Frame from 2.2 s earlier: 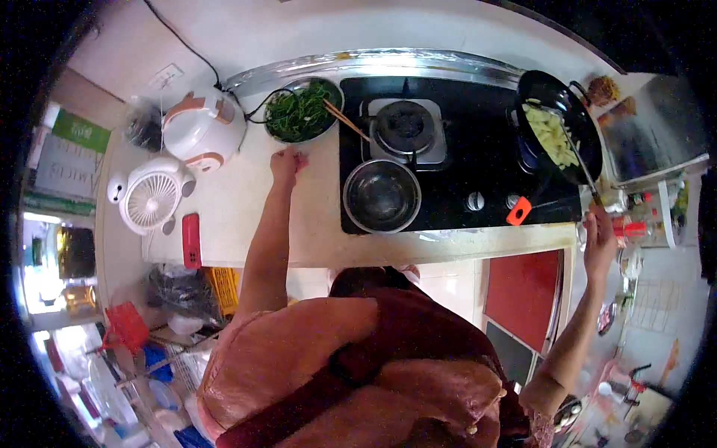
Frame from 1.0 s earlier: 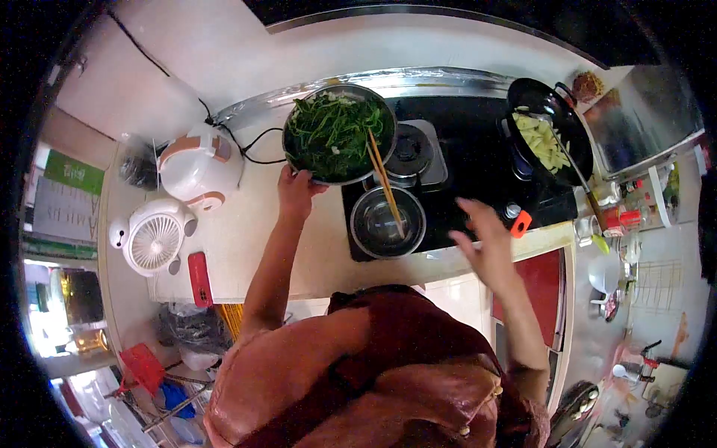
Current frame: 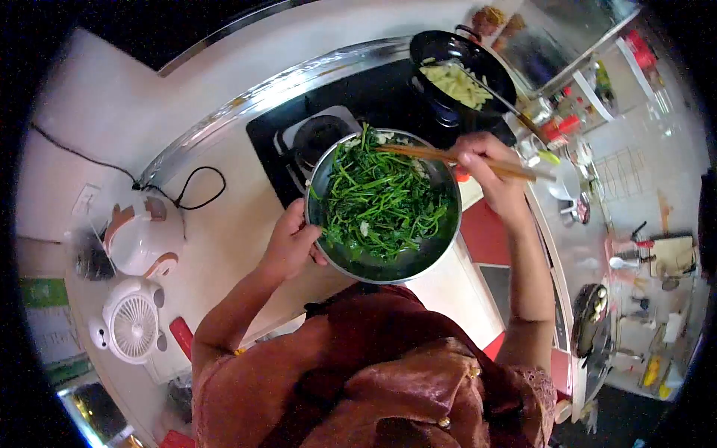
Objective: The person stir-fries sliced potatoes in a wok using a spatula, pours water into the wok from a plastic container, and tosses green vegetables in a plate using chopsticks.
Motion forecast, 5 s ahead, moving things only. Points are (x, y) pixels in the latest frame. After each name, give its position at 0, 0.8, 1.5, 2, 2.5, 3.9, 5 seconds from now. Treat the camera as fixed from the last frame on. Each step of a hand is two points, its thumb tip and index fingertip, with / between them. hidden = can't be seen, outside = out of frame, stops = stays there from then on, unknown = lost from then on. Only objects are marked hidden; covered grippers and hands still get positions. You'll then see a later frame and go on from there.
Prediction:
metal plate of green vegetables: (383, 206) (550, 233) (574, 251) (590, 257) (601, 253) (632, 183) (628, 175)
pair of wooden chopsticks: (465, 161) (620, 230) (602, 269) (597, 308) (599, 292) (633, 211) (639, 209)
left hand: (319, 229)/(325, 208) (508, 224)/(512, 211) (548, 232)/(549, 225) (560, 233)/(562, 230) (576, 229)/(579, 225) (575, 204)/(569, 201) (440, 155)/(433, 155)
right hand: (460, 156)/(459, 157) (624, 232)/(621, 228) (607, 268)/(602, 268) (602, 306)/(601, 305) (611, 288)/(603, 287) (624, 192)/(619, 188) (544, 118)/(536, 101)

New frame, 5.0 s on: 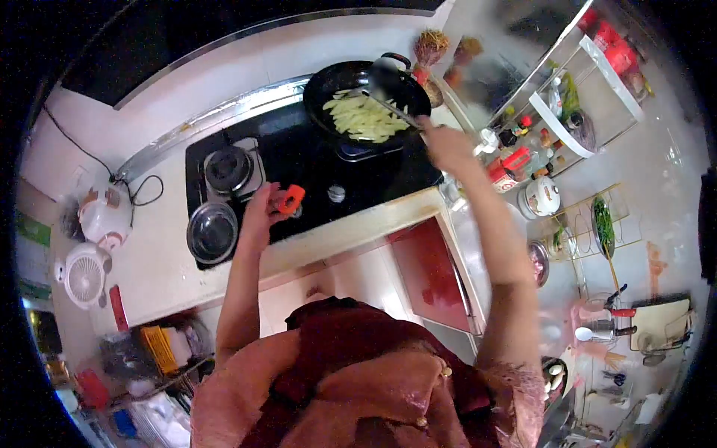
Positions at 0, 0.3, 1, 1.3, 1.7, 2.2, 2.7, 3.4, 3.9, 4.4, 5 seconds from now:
metal spatula with wooden handle: (398, 113) (433, 124) (379, 102) (407, 122) (432, 128) (390, 131) (386, 106) (415, 118) (413, 114) (399, 120) (430, 119)
left hand: (266, 186)/(277, 186) (302, 189)/(300, 178) (304, 188)/(303, 179) (303, 188)/(305, 185) (305, 188)/(301, 173) stops
right hand: (438, 143)/(427, 123) (499, 142)/(489, 127) (406, 124)/(406, 110) (460, 145)/(450, 127) (478, 150)/(473, 136) (433, 163)/(428, 143) (418, 135)/(414, 115) (447, 142)/(441, 126) (460, 138)/(454, 122) (445, 145)/(434, 124) (473, 135)/(467, 122)

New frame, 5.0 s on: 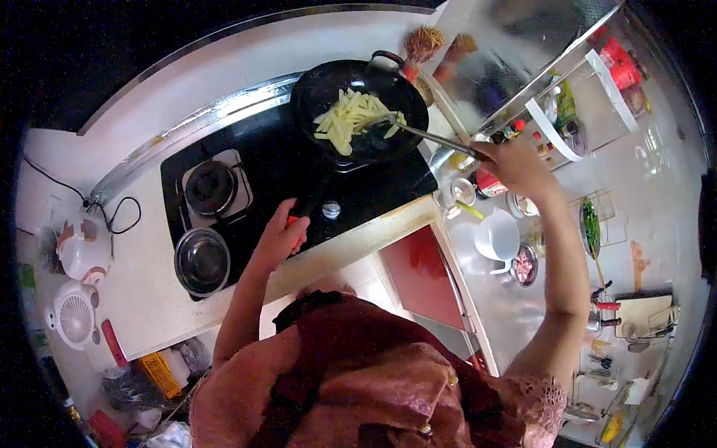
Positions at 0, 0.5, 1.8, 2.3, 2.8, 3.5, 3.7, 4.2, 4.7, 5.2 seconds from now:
metal spatula with wooden handle: (440, 140) (388, 116) (439, 127) (393, 124) (448, 155) (435, 153) (450, 168) (393, 150) (397, 116) (426, 141)
left hand: (305, 219)/(299, 202) (305, 220)/(297, 200) (307, 221)/(301, 202) (306, 227)/(294, 197) (247, 187)/(246, 162) (256, 194)/(251, 167) stops
right hand: (488, 165)/(481, 148) (436, 148)/(427, 126) (480, 150)/(472, 134) (423, 157)/(420, 141) (502, 181)/(497, 167) (490, 189)/(479, 166) (508, 199)/(497, 176) (448, 183)/(442, 162) (445, 148)/(435, 126) (467, 180)/(463, 163)

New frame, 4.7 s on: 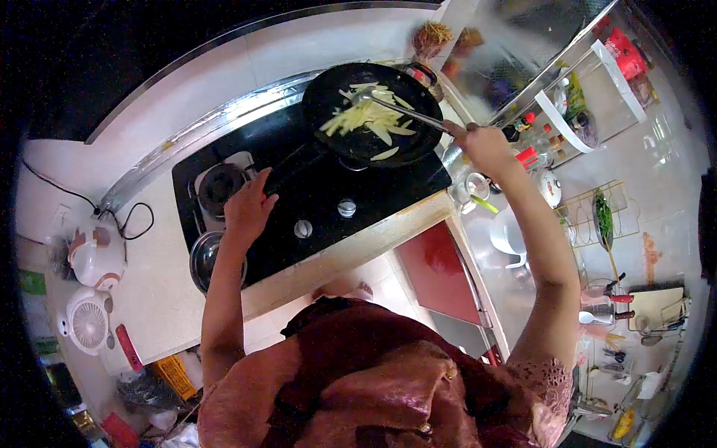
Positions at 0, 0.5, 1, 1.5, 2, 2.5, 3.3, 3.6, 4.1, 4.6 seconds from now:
metal spatula with wooden handle: (410, 113) (439, 137) (443, 144) (405, 115) (411, 116) (466, 144) (432, 151) (462, 162) (404, 153) (425, 132)
right hand: (459, 143)/(448, 122) (482, 175)/(477, 158) (487, 174)/(481, 156) (443, 143)/(439, 129) (441, 148)/(438, 134) (527, 184)/(515, 160) (486, 193)/(477, 172) (519, 194)/(508, 170) (461, 192)/(454, 171) (478, 176)/(469, 155)

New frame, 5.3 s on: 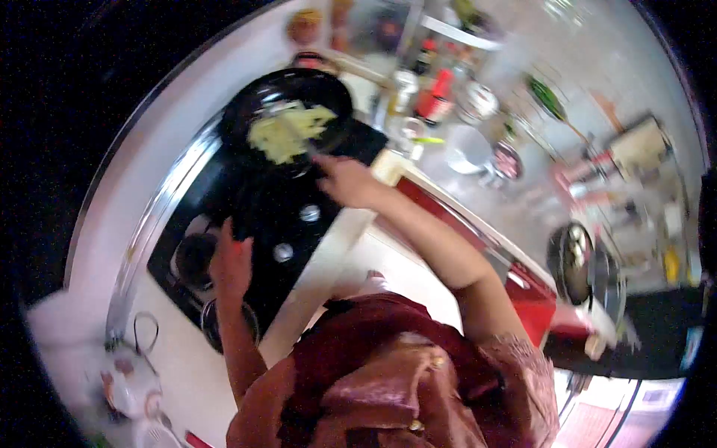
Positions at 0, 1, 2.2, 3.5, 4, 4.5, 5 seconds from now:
metal spatula with wooden handle: (298, 134) (302, 157) stops
translucent plastic jug: (467, 150) (481, 123) (356, 54) (344, 55) (275, 65) (263, 92) (379, 65)
left hand: (248, 240)/(228, 220) (279, 265)/(241, 265) (263, 353)/(236, 360) (255, 344)/(228, 348) (259, 363)/(234, 368) (256, 357)/(232, 361) (253, 324)/(229, 324)
right hand: (323, 183)/(316, 157) (503, 127)/(502, 117) (364, 32)/(359, 23) (353, 32)/(352, 25) (282, 42)/(283, 38) (278, 62)/(271, 50) (410, 41)/(407, 31)

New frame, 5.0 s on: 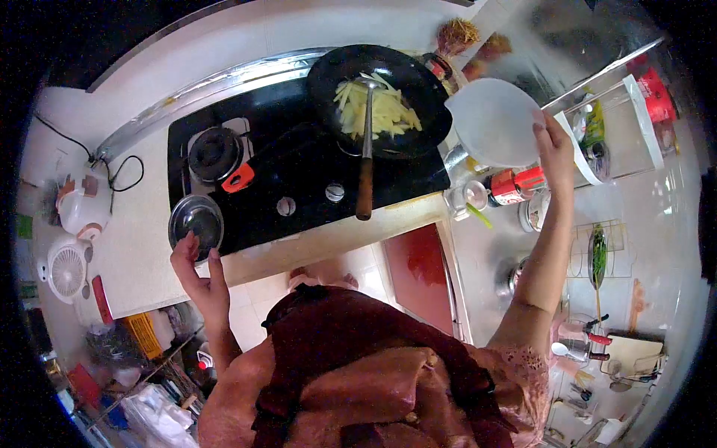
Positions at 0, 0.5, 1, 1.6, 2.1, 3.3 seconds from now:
metal spatula with wooden handle: (367, 144) (367, 144) (367, 144) (367, 144) (367, 144) (404, 121)
translucent plastic jug: (495, 123) (485, 133) (488, 91) (529, 127) (510, 247) (491, 237)
left hand: (212, 252)/(192, 235) (219, 244)/(201, 227) (211, 254)/(194, 239) (229, 236)/(214, 219) (287, 215)/(267, 192) (169, 204)/(156, 189)
right hand: (536, 125)/(540, 114) (515, 126)/(520, 110) (513, 82)/(515, 67) (558, 151)/(559, 147) (517, 266)/(517, 267) (428, 174)/(425, 149)

